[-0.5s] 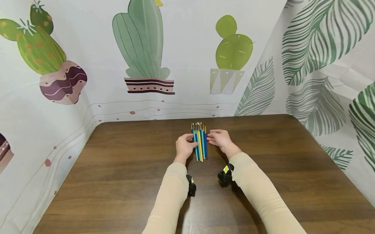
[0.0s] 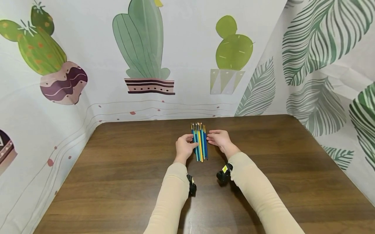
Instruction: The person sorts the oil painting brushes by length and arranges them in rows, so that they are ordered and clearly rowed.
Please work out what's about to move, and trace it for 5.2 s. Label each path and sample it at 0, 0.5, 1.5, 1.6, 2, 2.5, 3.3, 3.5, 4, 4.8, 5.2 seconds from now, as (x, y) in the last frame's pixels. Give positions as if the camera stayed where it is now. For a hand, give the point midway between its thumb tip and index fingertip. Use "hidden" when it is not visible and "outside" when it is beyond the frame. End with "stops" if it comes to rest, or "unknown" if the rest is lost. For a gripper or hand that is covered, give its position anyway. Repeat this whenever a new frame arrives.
dark blue fine-tip paintbrush: (206, 144) (206, 144) (208, 144) (209, 144) (211, 143) (216, 141) (223, 139) (225, 139) (230, 138) (237, 137) (240, 136)
right hand: (210, 133) (207, 136) (208, 135) (209, 135) (212, 135) (217, 133) (224, 131) (226, 130) (231, 129) (237, 128) (241, 127)

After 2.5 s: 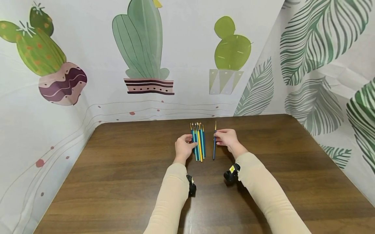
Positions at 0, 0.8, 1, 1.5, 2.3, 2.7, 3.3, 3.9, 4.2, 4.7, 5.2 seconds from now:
dark blue fine-tip paintbrush: (215, 140) (222, 139) (224, 139) (229, 138) (236, 137) (239, 135) (242, 133) stops
right hand: (216, 133) (223, 131) (225, 130) (230, 129) (236, 128) (240, 127) (242, 125) (243, 126) stops

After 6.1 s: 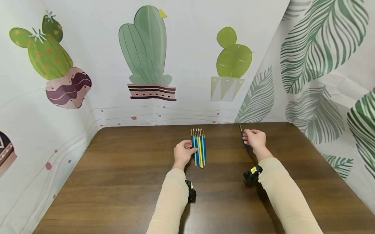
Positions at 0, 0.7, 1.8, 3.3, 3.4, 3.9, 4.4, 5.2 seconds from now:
right hand: (247, 130) (235, 132) (218, 136) (208, 137) (208, 137) (205, 139) stops

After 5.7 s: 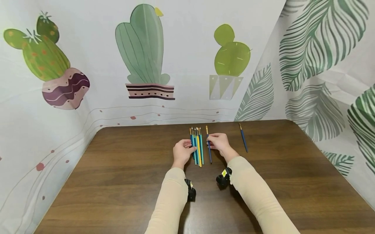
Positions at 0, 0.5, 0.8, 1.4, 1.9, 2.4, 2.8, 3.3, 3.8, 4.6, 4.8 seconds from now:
dark blue flat-tip paintbrush: (209, 145) (214, 144) (216, 145) (222, 147) (226, 149) (231, 152) (237, 155) (242, 158) (246, 161) (254, 168) (255, 170)
right hand: (208, 137) (214, 136) (216, 136) (221, 137) (224, 136) (229, 139) (234, 141) (240, 143) (244, 145) (251, 152) (252, 154)

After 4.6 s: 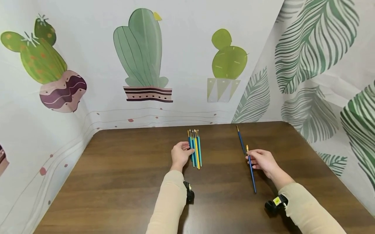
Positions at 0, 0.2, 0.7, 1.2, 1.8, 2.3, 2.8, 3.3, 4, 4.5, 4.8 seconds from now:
dark blue flat-tip paintbrush: (251, 169) (252, 171) (252, 174) (251, 166) (249, 150) (246, 142) (243, 139) stops
right hand: (249, 153) (249, 156) (249, 158) (249, 151) (247, 136) (245, 130) (243, 128) (242, 129) (242, 127) (237, 128) (233, 130)

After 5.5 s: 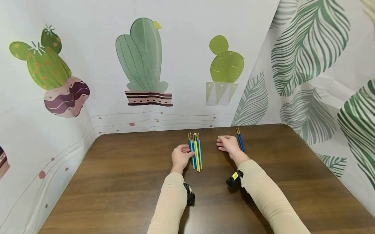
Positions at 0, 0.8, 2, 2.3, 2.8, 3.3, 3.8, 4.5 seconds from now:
right hand: (220, 137) (209, 140) (202, 142) (200, 143) (198, 145) (200, 145) (201, 144) (205, 142)

